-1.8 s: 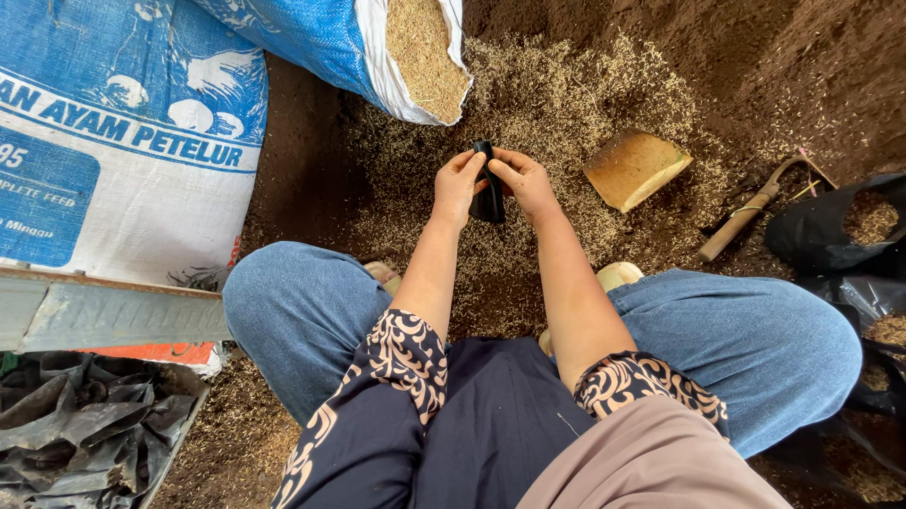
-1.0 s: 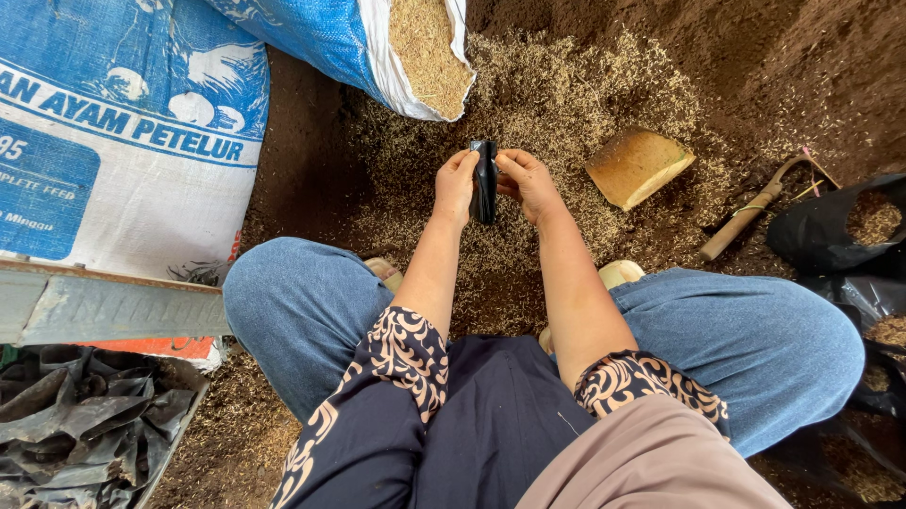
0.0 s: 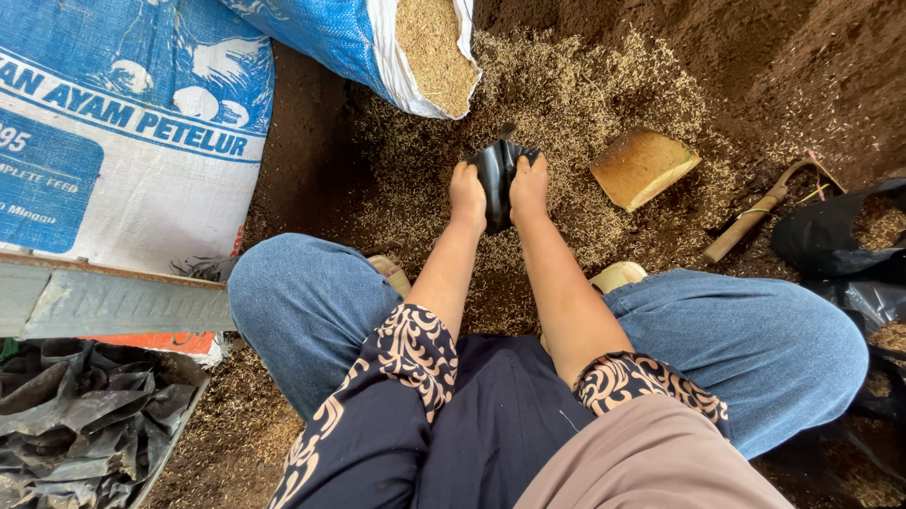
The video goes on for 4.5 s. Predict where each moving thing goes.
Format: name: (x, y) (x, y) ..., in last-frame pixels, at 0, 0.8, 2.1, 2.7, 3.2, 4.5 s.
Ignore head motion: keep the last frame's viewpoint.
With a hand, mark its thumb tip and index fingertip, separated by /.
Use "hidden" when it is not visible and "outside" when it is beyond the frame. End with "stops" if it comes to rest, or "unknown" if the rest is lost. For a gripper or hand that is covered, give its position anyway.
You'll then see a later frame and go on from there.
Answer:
black plastic planting bag: (500, 177) (526, 195) (504, 188) (519, 183) (561, 153) (494, 149)
black plastic planting bag: (494, 181) (508, 186) (497, 184) (500, 195) (500, 185) (361, 214)
left hand: (468, 163)/(478, 159) (501, 164)/(506, 165) (496, 177)/(498, 176) (504, 164)/(503, 172) (487, 159)/(488, 170) (486, 150)/(494, 154)
right hand: (524, 153)/(520, 154) (545, 155)/(548, 160) (499, 156)/(509, 160) (526, 138)/(527, 148) (599, 130)/(594, 154) (502, 154)/(501, 152)

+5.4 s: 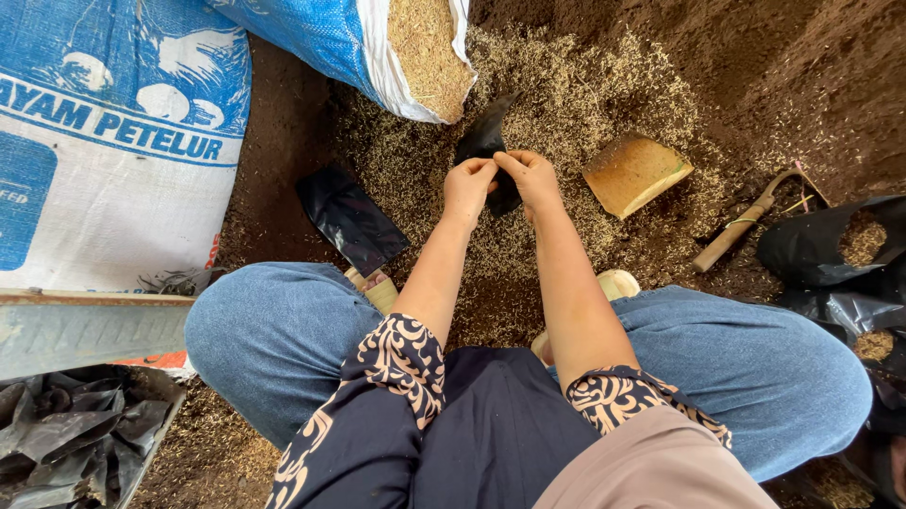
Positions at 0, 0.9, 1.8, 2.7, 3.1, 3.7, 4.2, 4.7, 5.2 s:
black plastic planting bag: (488, 148) (518, 124) (514, 162) (484, 151) (481, 167) (496, 152) (496, 143) (518, 148) (488, 153)
left hand: (492, 162)/(497, 164) (460, 158)/(468, 161) (480, 164)/(481, 169) (451, 140)/(469, 155) (471, 155)/(475, 158) (505, 157)/(502, 166) (500, 154)/(502, 155) (482, 155)/(477, 158) (493, 162)/(482, 156)
right hand: (498, 156)/(500, 156) (553, 141)/(547, 143) (543, 148)/(546, 157) (523, 176)/(503, 149) (495, 162)/(495, 152) (506, 145)/(505, 152) (509, 147)/(505, 150) (550, 144)/(551, 141) (501, 162)/(511, 158)

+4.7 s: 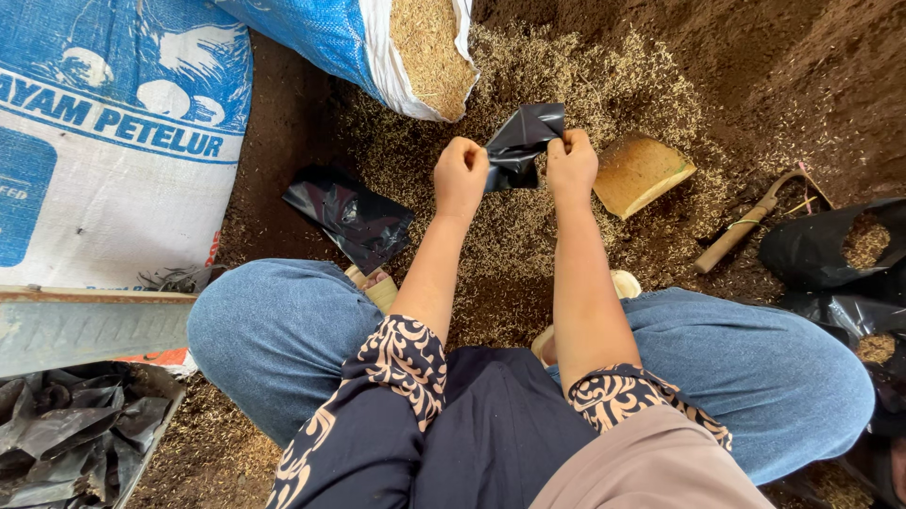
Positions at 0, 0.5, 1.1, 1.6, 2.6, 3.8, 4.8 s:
black plastic planting bag: (520, 144) (490, 149) (509, 167) (516, 175) (496, 158) (509, 193) (505, 150)
left hand: (483, 151)/(478, 154) (494, 158)/(483, 152) (452, 151)/(446, 156) (488, 161)/(485, 153) (483, 171)/(481, 172) (493, 164)/(482, 169) (453, 141)/(477, 153)
right hand: (551, 140)/(553, 137) (502, 159)/(512, 154) (573, 160)/(573, 159) (546, 168)/(550, 119) (510, 172)/(518, 170) (543, 154)/(547, 158) (546, 162)/(531, 157)

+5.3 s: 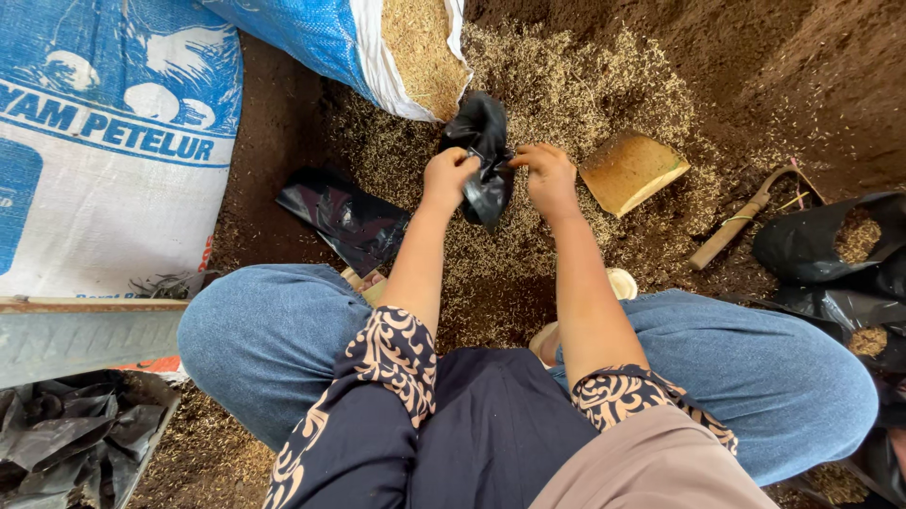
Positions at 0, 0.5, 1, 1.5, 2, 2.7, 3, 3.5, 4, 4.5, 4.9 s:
black plastic planting bag: (483, 158) (497, 159) (507, 157) (503, 131) (518, 144) (496, 149) (516, 166) (514, 176) (514, 168) (510, 171) (508, 175)
left hand: (479, 157)/(478, 162) (501, 163)/(493, 173) (477, 147)/(471, 157) (488, 163)/(479, 164) (497, 181)/(488, 172) (490, 166)/(481, 170) (458, 163)/(461, 163) (473, 154)/(464, 135) (483, 178)/(464, 158) (467, 169)/(463, 170) (443, 183)/(436, 149)
right hand: (525, 164)/(512, 163) (511, 148)/(515, 154) (540, 142)/(546, 143) (509, 166)/(513, 174) (541, 155)/(543, 153) (524, 158)/(556, 142) (564, 181)/(569, 182) (542, 153)/(541, 145) (520, 176)/(532, 143) (518, 170)/(519, 161) (497, 188)/(506, 174)

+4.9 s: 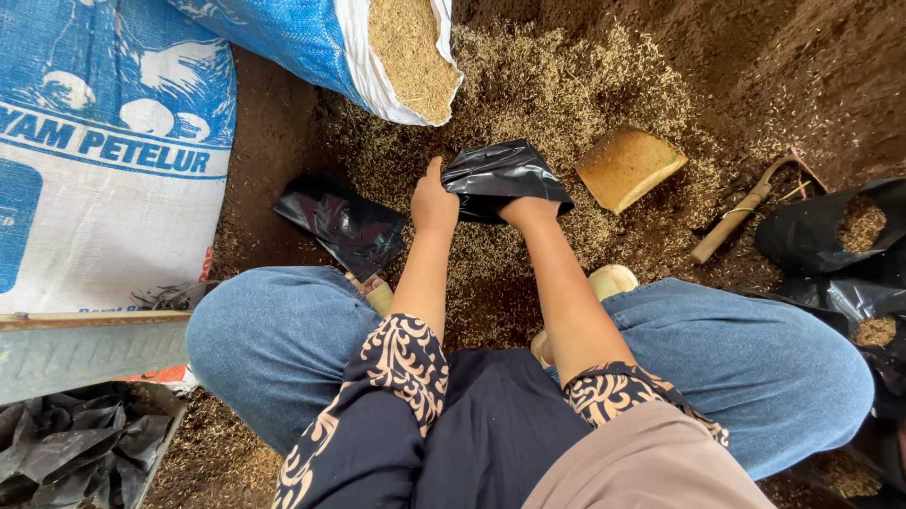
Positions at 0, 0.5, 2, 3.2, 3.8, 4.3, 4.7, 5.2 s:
black plastic planting bag: (504, 178) (531, 165) (545, 168) (509, 167) (511, 202) (498, 207) (406, 177) (405, 174)
curved yellowish scoop: (630, 170) (630, 170) (630, 170) (630, 170) (630, 170) (630, 170) (630, 170) (619, 153)
left hand: (440, 188)/(432, 155) (507, 182)/(491, 170) (495, 206)/(494, 190) (472, 169)/(469, 123) (456, 179)/(455, 171) (467, 191)/(451, 171) (369, 175)/(362, 161) (513, 224)/(500, 202)
right hand: (494, 192)/(503, 177) (537, 157)/(529, 160) (565, 140)/(539, 140) (530, 166)/(525, 158) (527, 156)/(504, 167) (458, 206)/(458, 187) (458, 185)/(441, 176) (624, 158)/(665, 156)

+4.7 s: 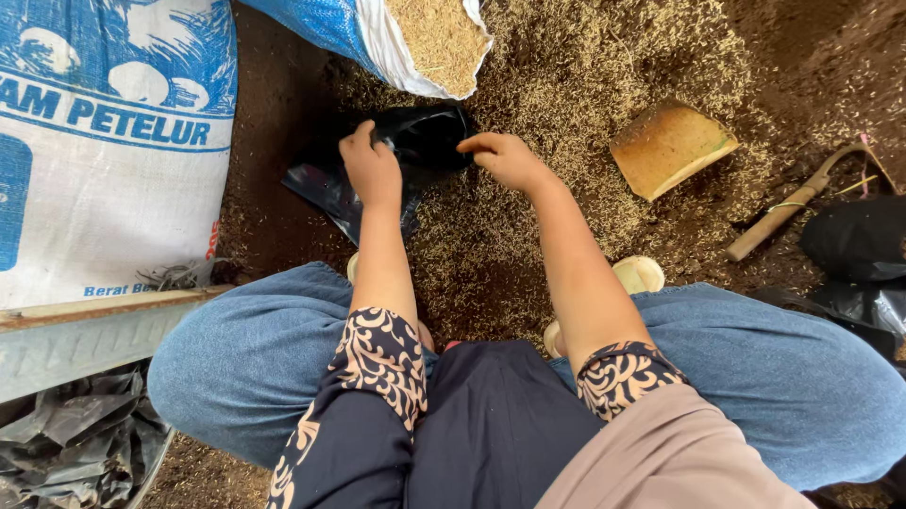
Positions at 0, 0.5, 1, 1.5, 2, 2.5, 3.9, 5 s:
black plastic planting bag: (420, 144) (419, 142) (419, 142) (419, 142) (419, 142) (419, 142) (488, 143) (456, 164)
curved yellowish scoop: (671, 148) (665, 130) (654, 127) (597, 126) (589, 142) (582, 152) (564, 167) (615, 155)
left hand: (379, 142)/(371, 125) (536, 205)/(524, 179) (473, 190)/(438, 195) (489, 137)/(462, 140) (531, 132)/(507, 137) (527, 150)/(520, 130) (511, 164)/(511, 157) (408, 177)/(408, 176)
right hand: (478, 160)/(459, 148) (668, 133)/(717, 134) (666, 155)/(686, 132) (630, 150)/(631, 115) (589, 154)/(601, 143) (586, 155)/(595, 162) (580, 165)/(577, 172) (632, 173)/(662, 143)

